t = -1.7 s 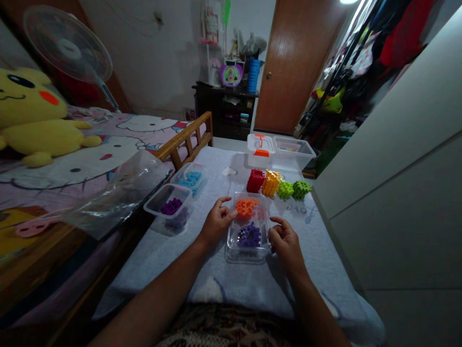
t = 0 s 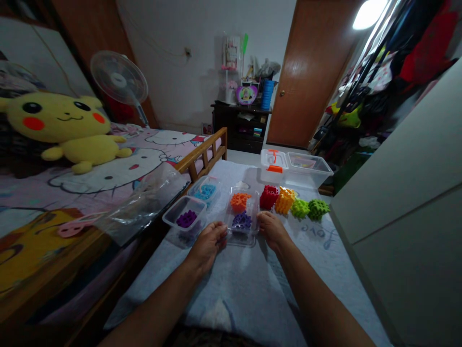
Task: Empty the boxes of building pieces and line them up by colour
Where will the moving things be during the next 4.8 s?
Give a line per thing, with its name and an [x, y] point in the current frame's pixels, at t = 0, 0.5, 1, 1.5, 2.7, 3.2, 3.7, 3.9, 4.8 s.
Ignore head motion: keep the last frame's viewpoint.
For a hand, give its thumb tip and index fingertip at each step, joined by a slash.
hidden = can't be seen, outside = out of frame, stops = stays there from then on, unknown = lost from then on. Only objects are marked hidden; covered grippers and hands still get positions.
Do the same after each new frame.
small clear tub of orange and purple pieces: [242, 214] [238, 199] [240, 190] [237, 184] [235, 178] stops
clear storage box with orange latches: [274, 172] [274, 172] [274, 172] [274, 172] [274, 172] [274, 172] [273, 171] [273, 171] [287, 201]
clear lid with orange handle: [274, 159] [274, 159] [274, 159] [274, 159] [274, 159] [274, 159] [274, 159] [273, 159] [291, 181]
left hand: [228, 226]/[223, 226] [232, 208]/[232, 211] [235, 197]/[236, 200] [235, 189]/[235, 192] [238, 188]/[239, 192] [268, 164]/[267, 162] [266, 163]/[263, 158] [265, 156]/[261, 156] [254, 176]/[262, 167]
right hand: [256, 217]/[258, 220] [247, 202]/[249, 205] [246, 202]/[249, 201] [244, 204]/[246, 197] [283, 187]/[282, 183] [286, 174]/[287, 169] [281, 171]/[284, 167] [283, 172]/[286, 167] [322, 192]/[316, 198]

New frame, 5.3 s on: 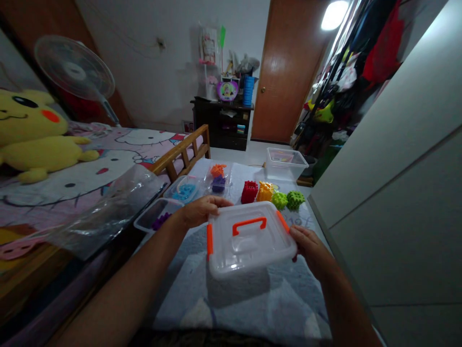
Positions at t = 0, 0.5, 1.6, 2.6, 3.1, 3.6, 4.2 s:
clear storage box with orange latches: [249, 251] [249, 253] [250, 254] [242, 255] [241, 247] [238, 248] [244, 247]
clear lid with orange handle: [250, 236] [250, 241] [252, 240] [243, 242] [314, 231] [304, 247] [299, 250]
left hand: [220, 215]/[230, 205] [221, 219]/[219, 210] [217, 229]/[219, 220] [209, 233]/[218, 218] [206, 236]/[214, 221] [204, 235]/[213, 220] [210, 231]/[215, 220]
right hand: [286, 229]/[288, 244] [277, 231]/[278, 224] [286, 233]/[276, 242] [254, 233]/[250, 237] [328, 228]/[326, 228] [315, 241]/[313, 244] [302, 242]/[300, 247]

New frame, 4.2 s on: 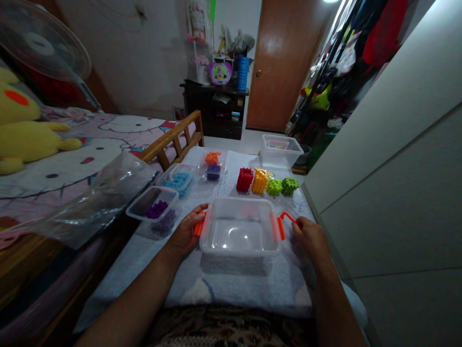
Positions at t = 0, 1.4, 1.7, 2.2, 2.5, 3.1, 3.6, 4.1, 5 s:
stack of red building pieces: [245, 175] [247, 175] [248, 175] [247, 172] [247, 177] [254, 230] [260, 231] stops
left hand: [206, 216]/[210, 206] [243, 188]/[248, 173] [242, 188]/[247, 176] [241, 182]/[245, 172] [241, 186]/[247, 173] [244, 241]/[254, 228] [258, 242]/[259, 226] [245, 248]/[254, 225] [236, 191]/[246, 173]
right hand: [295, 224]/[293, 229] [283, 209]/[282, 207] [283, 208]/[282, 207] [282, 209]/[282, 208] [283, 209]/[282, 208] [282, 209]/[281, 207] [282, 209]/[281, 208] [284, 205]/[280, 204] [276, 209]/[272, 208]

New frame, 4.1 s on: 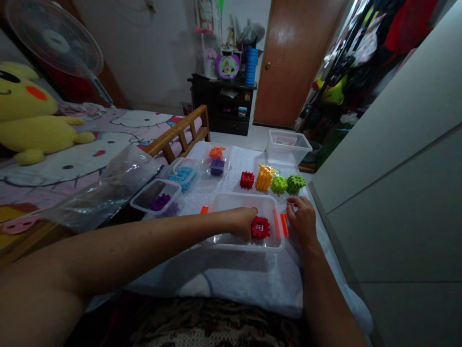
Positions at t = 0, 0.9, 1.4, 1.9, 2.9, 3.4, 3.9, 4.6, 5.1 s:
stack of red building pieces: [247, 179] [247, 179] [250, 178] [248, 194] [243, 229] [246, 231] [246, 231] [240, 229] [240, 229]
left hand: [246, 246]/[256, 222] [239, 187]/[250, 169] [231, 215]/[241, 196] unknown
right hand: [289, 204]/[285, 203] [280, 207]/[275, 206] [280, 207]/[275, 206] stops

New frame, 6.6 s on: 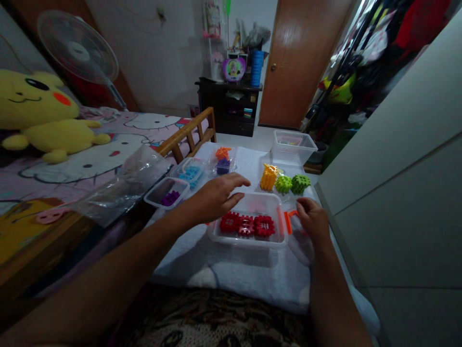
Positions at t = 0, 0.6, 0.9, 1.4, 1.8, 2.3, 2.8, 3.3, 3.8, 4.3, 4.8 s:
clear lid with orange handle: [299, 229] [299, 229] [301, 233] [299, 232] [309, 224] [295, 206] [246, 214] stops
left hand: [242, 196]/[250, 189] [213, 206]/[212, 200] [216, 204]/[215, 200] [214, 198]/[215, 194] [212, 199]/[216, 197] [212, 201]/[218, 198] [211, 201]/[217, 198] [211, 202]/[218, 198] [215, 202]/[219, 199] [221, 204]/[223, 196] [223, 209]/[224, 198]
right hand: [297, 204]/[295, 202] [312, 228]/[316, 220] [309, 225]/[315, 219] [307, 222]/[312, 215] [322, 218]/[327, 209] [308, 201]/[310, 189] [261, 203]/[258, 190] [258, 200]/[256, 191] [284, 220]/[292, 206] unknown

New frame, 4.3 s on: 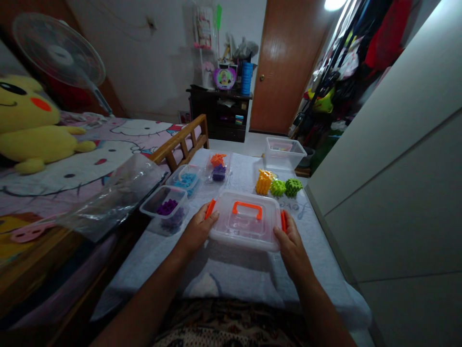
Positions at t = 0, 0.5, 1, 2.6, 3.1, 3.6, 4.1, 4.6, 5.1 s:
clear storage box with orange latches: [245, 229] [246, 229] [246, 227] [248, 149] [253, 152] [251, 159] [248, 161] stops
clear lid with orange handle: [246, 218] [247, 216] [247, 215] [249, 134] [255, 140] [252, 148] [249, 151] stops
left hand: [221, 210]/[222, 203] [224, 215]/[223, 204] [224, 217]/[222, 207] [227, 131]/[226, 130] [237, 141]/[235, 137] [235, 153]/[233, 148] [232, 158]/[231, 154] stops

